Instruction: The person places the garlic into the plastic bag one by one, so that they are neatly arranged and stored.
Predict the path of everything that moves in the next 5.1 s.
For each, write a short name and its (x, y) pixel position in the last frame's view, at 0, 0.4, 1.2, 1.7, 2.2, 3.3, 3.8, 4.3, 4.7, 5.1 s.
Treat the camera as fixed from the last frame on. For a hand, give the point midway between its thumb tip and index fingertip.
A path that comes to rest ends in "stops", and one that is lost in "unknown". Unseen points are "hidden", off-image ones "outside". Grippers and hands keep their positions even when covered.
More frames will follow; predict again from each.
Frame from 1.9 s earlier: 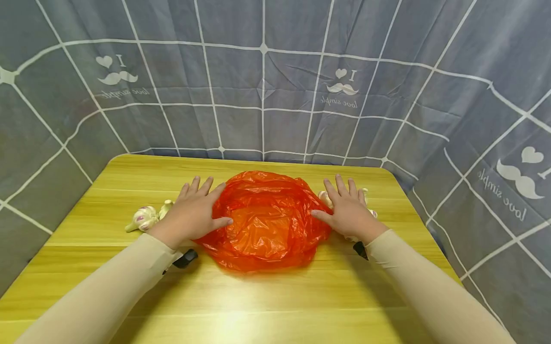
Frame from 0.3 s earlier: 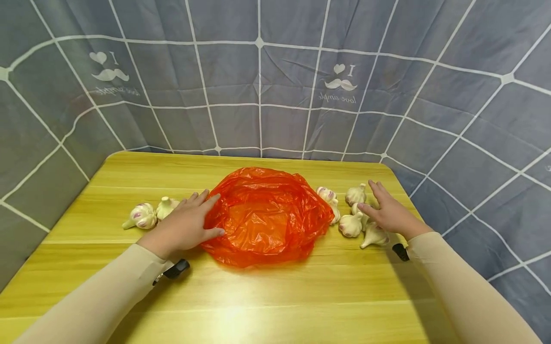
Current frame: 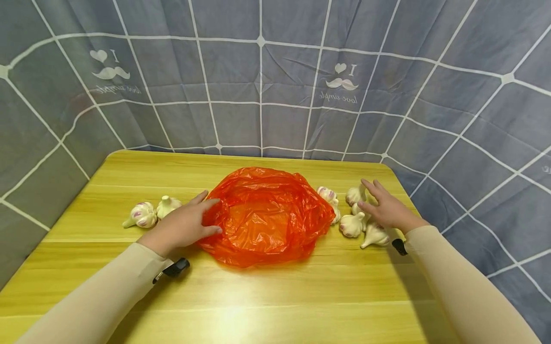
white garlic bulb: (354, 196) (354, 196) (354, 196) (354, 196) (352, 195) (351, 195) (351, 195) (353, 192) (354, 182) (342, 175)
right hand: (357, 191) (358, 186) (352, 185) (351, 187) (347, 190) (345, 193) (345, 193) (347, 190) (347, 181) (335, 174)

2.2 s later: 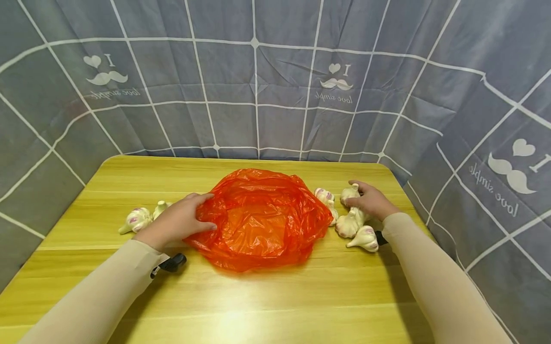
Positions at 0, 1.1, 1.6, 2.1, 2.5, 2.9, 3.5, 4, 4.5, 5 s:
white garlic bulb: (350, 196) (348, 196) (348, 196) (350, 193) (351, 183) (339, 177) (305, 179) (276, 190) (258, 206) (256, 218)
left hand: (212, 211) (212, 210) (213, 210) (212, 211) (212, 211) (212, 211) (212, 211) (213, 211) (216, 217) (222, 227)
right hand: (344, 191) (342, 195) (342, 195) (344, 191) (344, 182) (332, 175) (298, 179) (269, 191) (251, 207) (248, 220)

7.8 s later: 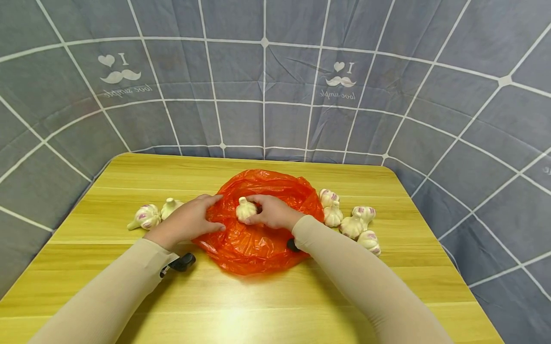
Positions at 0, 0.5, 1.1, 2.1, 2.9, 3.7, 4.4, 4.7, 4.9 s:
right hand: (241, 211) (241, 208) (253, 203) (309, 188) (347, 196) (356, 206) (357, 217) stops

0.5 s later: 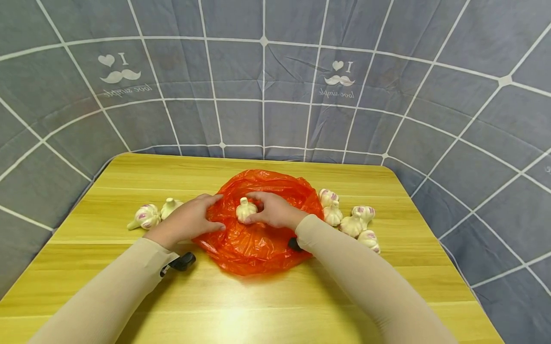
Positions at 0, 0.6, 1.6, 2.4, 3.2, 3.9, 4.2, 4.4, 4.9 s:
right hand: (241, 208) (252, 202) (309, 188) (346, 196) (356, 206) (357, 217) stops

